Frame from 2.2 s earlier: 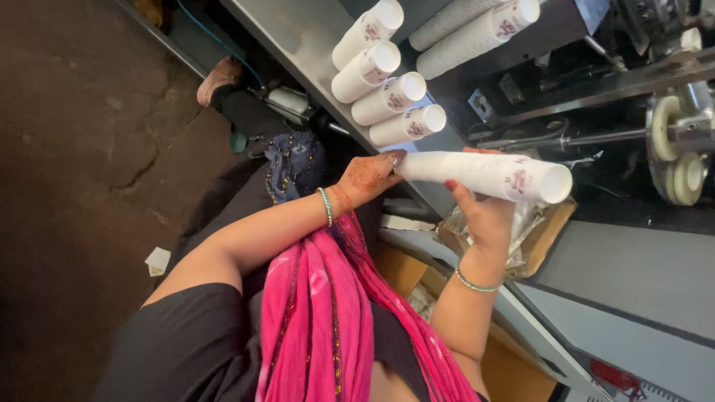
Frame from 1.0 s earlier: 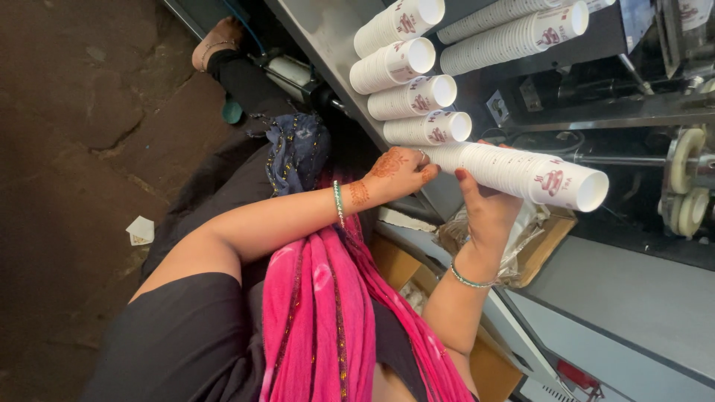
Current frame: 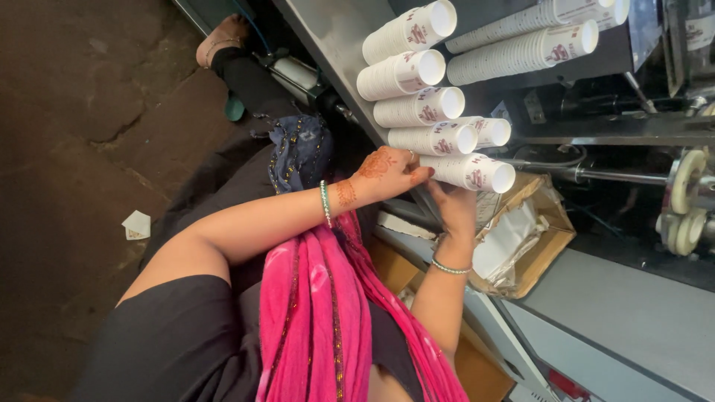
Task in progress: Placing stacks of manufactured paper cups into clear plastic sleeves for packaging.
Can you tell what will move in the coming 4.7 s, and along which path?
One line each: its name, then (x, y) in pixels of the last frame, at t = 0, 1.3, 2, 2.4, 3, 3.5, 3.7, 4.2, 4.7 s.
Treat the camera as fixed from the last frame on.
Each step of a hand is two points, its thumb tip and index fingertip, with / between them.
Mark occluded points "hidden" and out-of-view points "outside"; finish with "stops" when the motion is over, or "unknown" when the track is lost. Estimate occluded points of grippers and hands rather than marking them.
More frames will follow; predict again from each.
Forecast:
stack of white paper cups: (517, 55) (552, 50) (540, 182) (514, 206) (483, 174) (486, 178) (486, 174) (487, 164) (491, 203)
left hand: (429, 172)/(412, 173) (428, 185)/(428, 179) (436, 188)/(425, 179) (444, 207)/(457, 180) (405, 167)/(403, 166) (430, 178)/(412, 180) (431, 176)/(414, 183) (432, 165)/(419, 182) (430, 178)/(425, 178)
right hand: (426, 179)/(445, 159) (581, 42)/(625, 25) (540, 201)/(558, 178) (506, 228)/(544, 196) (457, 183)/(495, 162) (456, 187)/(492, 164) (455, 183)/(491, 160) (452, 173)/(493, 145) (452, 203)/(488, 184)

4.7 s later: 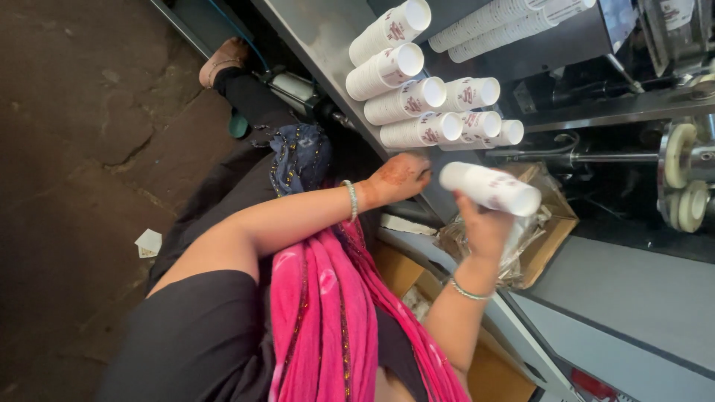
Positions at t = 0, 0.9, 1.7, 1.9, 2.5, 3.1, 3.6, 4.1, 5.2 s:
stack of white paper cups: (489, 188) (442, 152) (442, 152) (442, 152) (442, 152) (436, 156) (444, 152) (449, 122) (450, 97)
stack of white paper cups: (486, 21) (486, 21) (486, 21) (486, 21) (508, 14) (487, 23) stops
left hand: (431, 173)/(427, 173) (354, 166)/(349, 165) (339, 167)/(334, 165) (339, 166)/(333, 164) (339, 165)/(333, 162) (337, 166)/(332, 163) (336, 164)/(332, 162) (339, 163)/(334, 162) (342, 162)/(337, 161)
right hand: (455, 195)/(489, 174) (472, 173)/(477, 159) (484, 130)/(486, 123) (552, 70)/(567, 64) outside (457, 177)/(465, 168) (480, 176)/(485, 167) (431, 145)/(438, 142) (521, 66)/(535, 54)

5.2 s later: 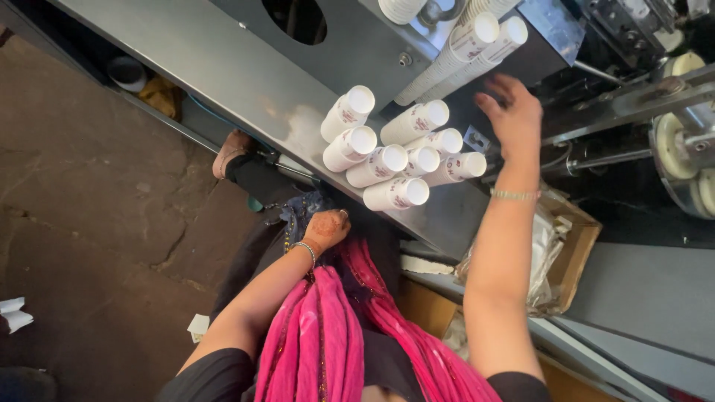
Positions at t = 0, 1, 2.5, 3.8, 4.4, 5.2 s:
stack of white paper cups: (471, 66) (520, 192) (438, 211) (421, 228) (425, 224) (414, 229)
stack of white paper cups: (449, 59) (449, 59) (449, 59) (443, 55) (490, 77) (513, 219)
left hand: (347, 220)/(342, 219) (351, 215)/(356, 212) (408, 215)/(403, 229) (418, 240)/(419, 209) (421, 239)/(421, 207) (419, 234)/(417, 209)
right hand: (483, 97)/(494, 81) (469, 208)/(494, 185) (420, 223)/(447, 193) (458, 58)/(475, 40) (462, 97)/(490, 67) (443, 245)/(456, 213)

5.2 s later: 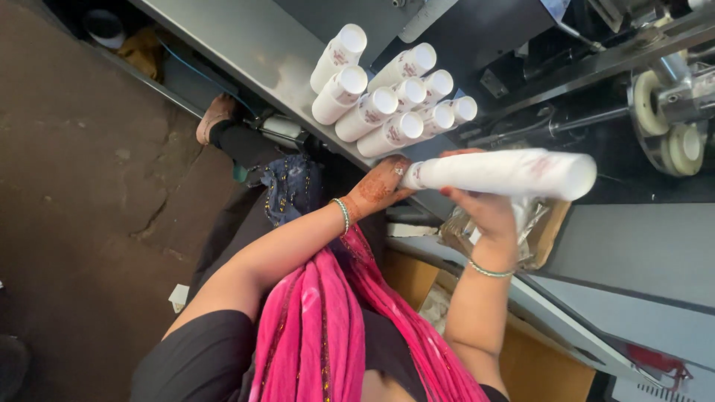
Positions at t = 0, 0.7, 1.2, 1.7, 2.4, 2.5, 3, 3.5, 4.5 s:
stack of white paper cups: (413, 175) (390, 166) (395, 166) (414, 159) (452, 132) stops
stack of white paper cups: (505, 174) (468, 158) (469, 160) (501, 176) (416, 155) (416, 155) (408, 157) (397, 156) (418, 144)
short stack of white paper cups: hidden hidden hidden hidden hidden hidden hidden (500, 149) (468, 140)
left hand: (414, 190)/(413, 164) (382, 174)/(384, 170) (408, 171)/(395, 178) (425, 169)/(414, 184) (379, 166)/(376, 173) (387, 165)/(380, 174) (403, 167)/(394, 178) (398, 170)/(389, 180) (408, 196)/(398, 203)
right hand: (442, 190)/(456, 158) (427, 174)/(455, 140) (424, 175)/(449, 143) (450, 176)/(487, 145) (390, 168)/(408, 155) (395, 168)/(412, 155) (415, 162)/(444, 146) (486, 150)/(522, 142) (495, 190)/(495, 190)

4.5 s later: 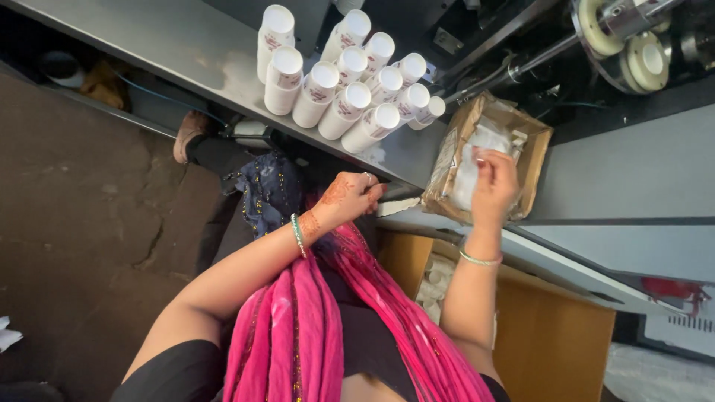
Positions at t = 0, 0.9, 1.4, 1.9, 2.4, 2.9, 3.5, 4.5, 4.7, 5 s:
stack of white paper cups: (370, 128) (370, 128) (370, 128) (370, 128) (375, 154) (371, 193) (386, 241) hidden hidden hidden
clear plastic sleeve: (475, 168) (419, 196) (403, 219) (401, 221) (398, 170) (373, 202) (383, 237) hidden hidden hidden
clear plastic sleeve: hidden hidden hidden hidden hidden hidden hidden (473, 168) (448, 219) (405, 206)
left hand: (384, 186)/(377, 195) (391, 178)/(388, 173) (388, 183)/(383, 190) (390, 203)/(385, 198) (361, 140)/(363, 142) (349, 165)/(351, 160) (391, 227)/(388, 208) (378, 189)/(380, 193) (408, 183)/(406, 177) (390, 183)/(398, 176)
right hand: (475, 162)/(476, 161) (422, 183)/(419, 186) (409, 198)/(407, 198) (391, 180)/(391, 184) (397, 139)/(394, 135) (383, 147)/(383, 145) (417, 195)/(421, 200) (477, 169)/(477, 162) (467, 203)/(467, 203) (432, 211)/(427, 207)

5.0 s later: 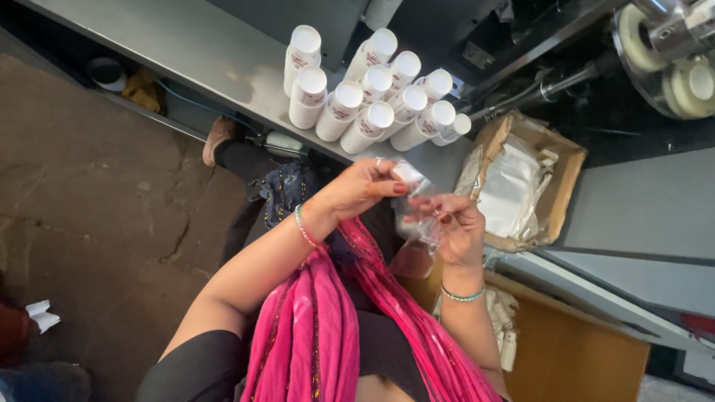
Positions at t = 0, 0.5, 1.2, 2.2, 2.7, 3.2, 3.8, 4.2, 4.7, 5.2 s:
stack of white paper cups: (432, 87) (432, 87) (432, 87) (432, 87) (432, 87) (432, 87) (432, 87) (432, 87) (420, 78) (414, 144)
stack of white paper cups: (422, 126) (416, 139) (403, 145) (402, 167) (380, 243) (388, 244) hidden hidden hidden hidden
clear plastic sleeve: (416, 212) (417, 224) (417, 215) (437, 149) (380, 241) (388, 241) hidden hidden hidden hidden
clear plastic sleeve: hidden hidden hidden hidden hidden hidden (505, 157) (449, 203) (388, 222) (394, 212)
left hand: (402, 188)/(411, 182) (393, 212)/(395, 210) (392, 196)/(397, 192) (370, 170)/(373, 166) (392, 172)/(395, 167) (401, 235)/(396, 211) (456, 294)/(455, 286) (442, 192)/(441, 184) (397, 180)/(382, 192) (398, 190)/(415, 182)
right hand: (443, 218)/(439, 215) (421, 133)/(441, 121) (428, 211)/(425, 212) (417, 170)/(415, 155) (401, 198)/(399, 193) (428, 212)/(409, 214) (482, 174)/(488, 174) (464, 202)/(458, 199) (431, 90)/(437, 74) (444, 156)/(447, 139)

